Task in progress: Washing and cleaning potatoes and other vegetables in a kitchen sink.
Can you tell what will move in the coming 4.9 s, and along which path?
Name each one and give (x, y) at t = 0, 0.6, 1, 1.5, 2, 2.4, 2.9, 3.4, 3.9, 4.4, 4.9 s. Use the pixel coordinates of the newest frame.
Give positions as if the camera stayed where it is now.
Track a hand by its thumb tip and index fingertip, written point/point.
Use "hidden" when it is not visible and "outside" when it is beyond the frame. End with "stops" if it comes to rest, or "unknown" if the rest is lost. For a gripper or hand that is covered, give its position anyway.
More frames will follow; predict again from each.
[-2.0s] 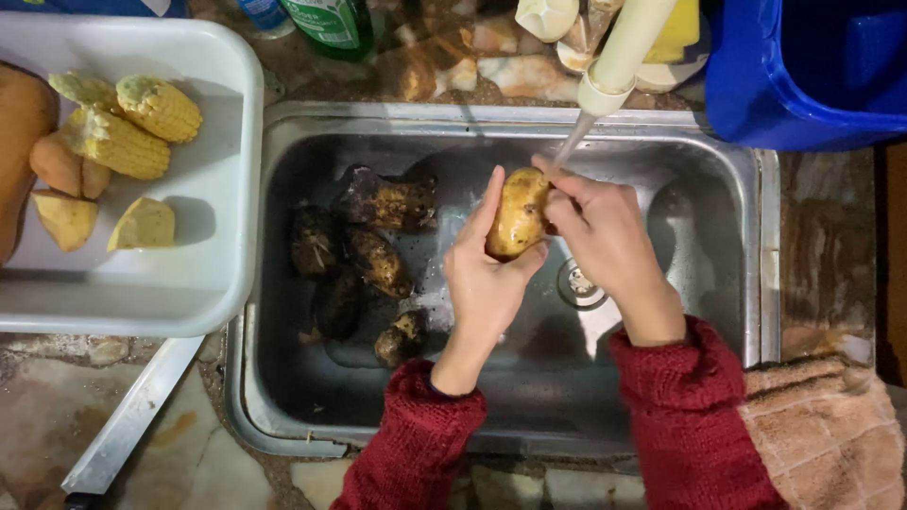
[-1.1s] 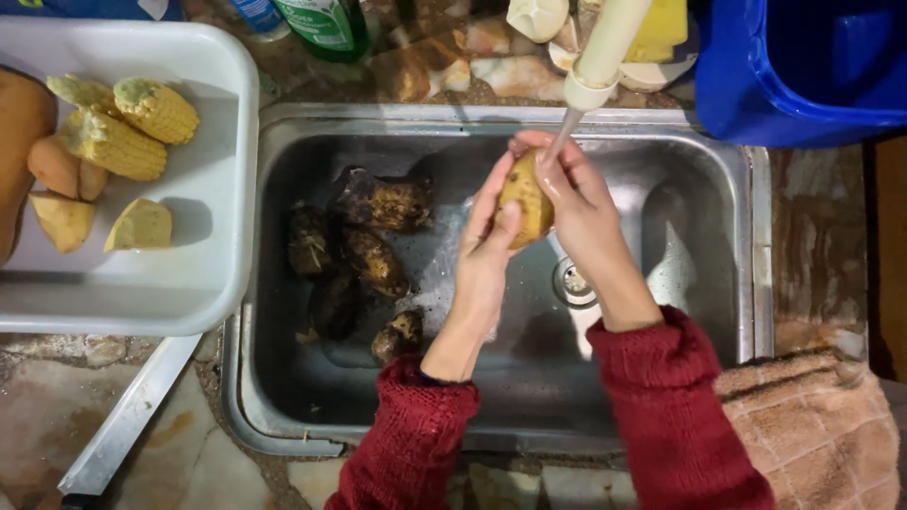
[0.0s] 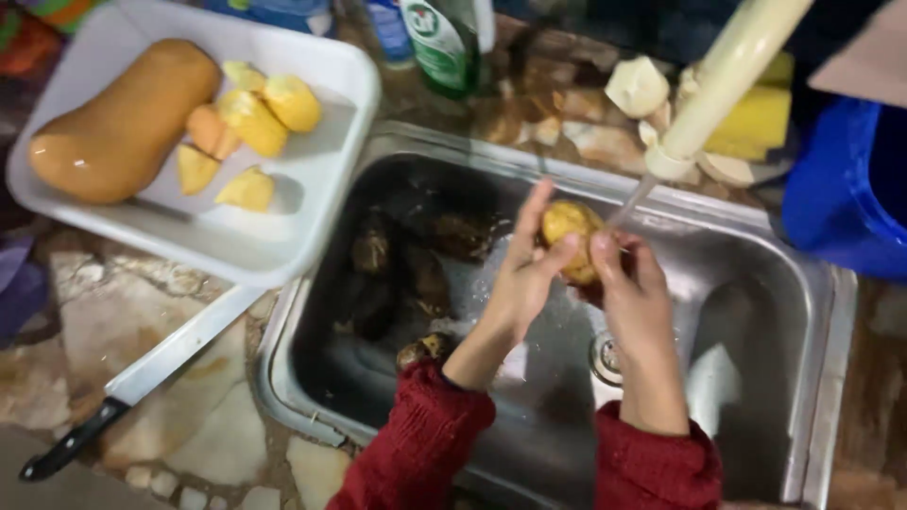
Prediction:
yellow potato: (572, 241) (560, 239) (555, 230) (572, 247) (573, 232) (580, 258) (576, 235) stops
left hand: (573, 237)/(549, 182) (546, 223)/(570, 253) (559, 238)/(555, 194) (590, 251)/(575, 216) (587, 245)/(575, 203) (555, 225)/(592, 221) (561, 230)/(566, 196) (568, 236)/(565, 194) (570, 249)/(568, 202) (572, 255)/(573, 206) (573, 258)/(579, 208)
right hand: (605, 239)/(603, 240) (580, 228)/(588, 188) (591, 221)/(597, 192) (601, 219)/(584, 200) (602, 215)/(604, 197) (599, 224)/(591, 203) (593, 235)/(602, 201) (600, 249)/(603, 200) (607, 232)/(604, 205) (614, 231)/(605, 207) (620, 228)/(610, 210)

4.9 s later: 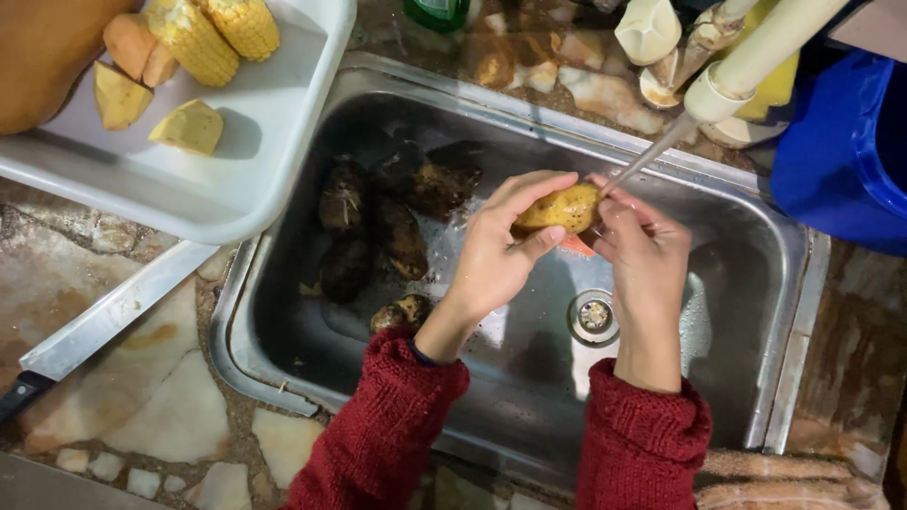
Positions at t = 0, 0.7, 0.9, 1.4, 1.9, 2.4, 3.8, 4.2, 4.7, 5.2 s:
yellow potato: (560, 210) (555, 210) (556, 208) (561, 199) (563, 200) (563, 208) (581, 203) (561, 190) (592, 205) (596, 220)
left hand: (560, 233)/(573, 176) (548, 223)/(563, 173) (548, 215)/(558, 167) (560, 218)/(560, 162) (571, 232)/(567, 169) (544, 197)/(546, 158) (540, 197)/(570, 182) (571, 211)/(558, 160) (577, 218)/(588, 189) (586, 219)/(582, 205)
right hand: (608, 203)/(599, 183) (611, 206)/(600, 187) (611, 201)/(602, 185) (633, 205)/(618, 203) (600, 199)/(615, 196) (615, 200)/(618, 193) (634, 192)/(630, 174) (600, 202)/(610, 176) (604, 199)/(613, 172) (592, 209)/(613, 185)

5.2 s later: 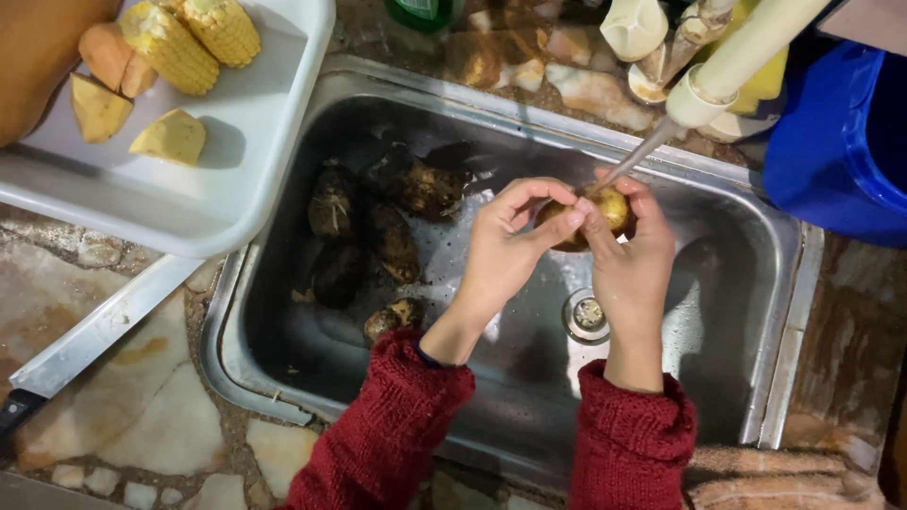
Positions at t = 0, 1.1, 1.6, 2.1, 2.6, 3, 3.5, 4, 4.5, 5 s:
left hand: (577, 216)/(572, 202) (579, 223)/(570, 214) (579, 214)/(568, 206) (559, 196)/(560, 205) (563, 200)/(574, 203) (556, 200)/(561, 187) (544, 200)/(568, 209) (574, 215)/(587, 179) (577, 216)/(570, 191) (567, 197)/(591, 192)
right hand: (583, 205)/(603, 181) (586, 203)/(608, 173) (582, 209)/(606, 171) (587, 205)/(607, 167) (574, 206)/(601, 168) (627, 187)/(604, 169) (567, 193)/(609, 160) (587, 190)/(607, 183) (610, 187)/(590, 180) (631, 187)/(605, 185)

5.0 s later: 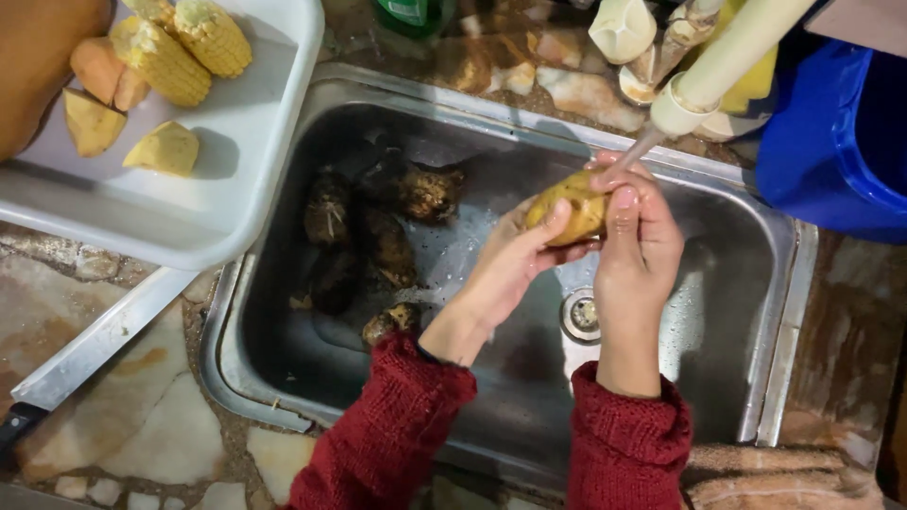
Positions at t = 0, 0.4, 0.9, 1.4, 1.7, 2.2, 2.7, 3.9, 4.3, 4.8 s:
left hand: (559, 199)/(584, 193) (530, 198)/(553, 175) (510, 192)/(541, 172) (508, 187)/(540, 169) (510, 188)/(540, 168) (520, 190)/(543, 167) (530, 207)/(552, 170) (527, 187)/(571, 208) (583, 253)/(576, 175) (572, 245)/(558, 183)
right hand: (623, 188)/(597, 186) (550, 210)/(599, 174) (561, 216)/(598, 171) (590, 217)/(592, 170) (588, 222)/(596, 171) (591, 229)/(601, 170) (594, 229)/(614, 167) (628, 195)/(633, 169) (617, 199)/(624, 165) (621, 198)/(604, 180)

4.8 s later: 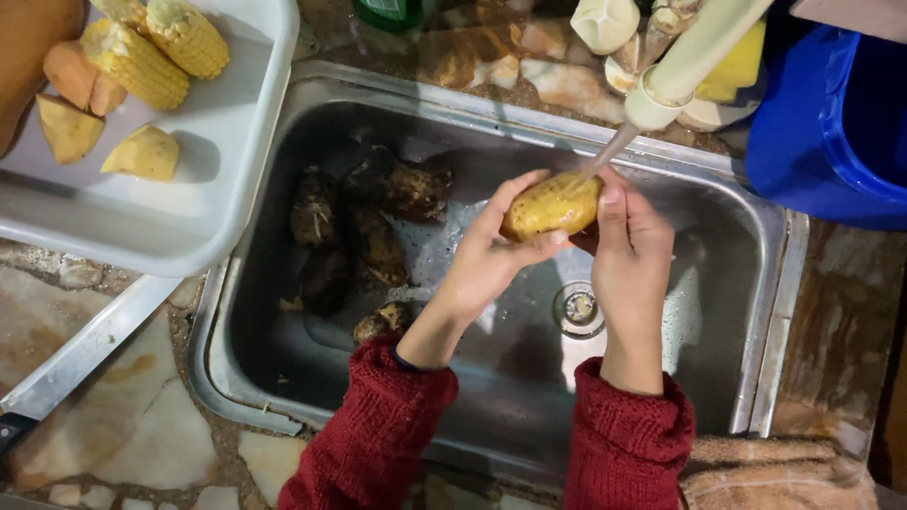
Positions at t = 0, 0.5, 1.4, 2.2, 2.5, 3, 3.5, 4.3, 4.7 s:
yellow potato: (553, 207) (556, 205) (549, 208) (569, 197) (564, 200) (566, 202) (566, 204) (554, 214) (557, 219)
left hand: (563, 239)/(549, 176) (551, 251)/(544, 171) (552, 254)/(539, 171) (554, 224)/(550, 160) (529, 209)/(539, 169) (532, 212)/(544, 168) (545, 212)/(544, 170) (532, 233)/(529, 178) (535, 241)/(533, 189)
right hand: (613, 190)/(595, 172) (620, 190)/(601, 165) (578, 217)/(589, 169) (606, 197)/(627, 170) (594, 201)/(612, 179) (592, 203)/(612, 177) (596, 206)/(613, 179) (582, 208)/(599, 181) (580, 207)/(602, 183)

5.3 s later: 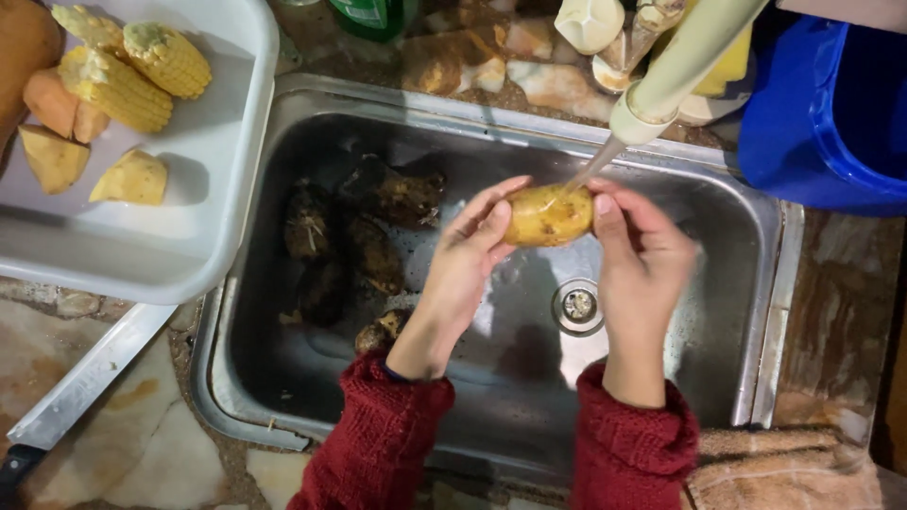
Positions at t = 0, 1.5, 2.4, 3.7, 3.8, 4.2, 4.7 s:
yellow potato: (547, 214) (720, 290) (841, 272) stops
orange scrub brush: hidden (551, 225) (522, 220) (431, 17) stops
long muddy potato: (373, 255) (373, 255) (373, 255) (373, 255) (373, 255) (395, 262) (550, 204)
left hand: (504, 200)/(525, 180) (460, 180)/(498, 188) (403, 173)/(413, 161) (285, 174)/(273, 148) (288, 173)/(276, 147) (303, 159)/(306, 140) (514, 192)/(501, 166)
right hand: (601, 199)/(597, 186) (700, 304)/(737, 281) (527, 240)/(520, 217) (419, 109)/(437, 71) (397, 198)/(400, 190) (391, 283)/(402, 262) (557, 232)/(569, 191)

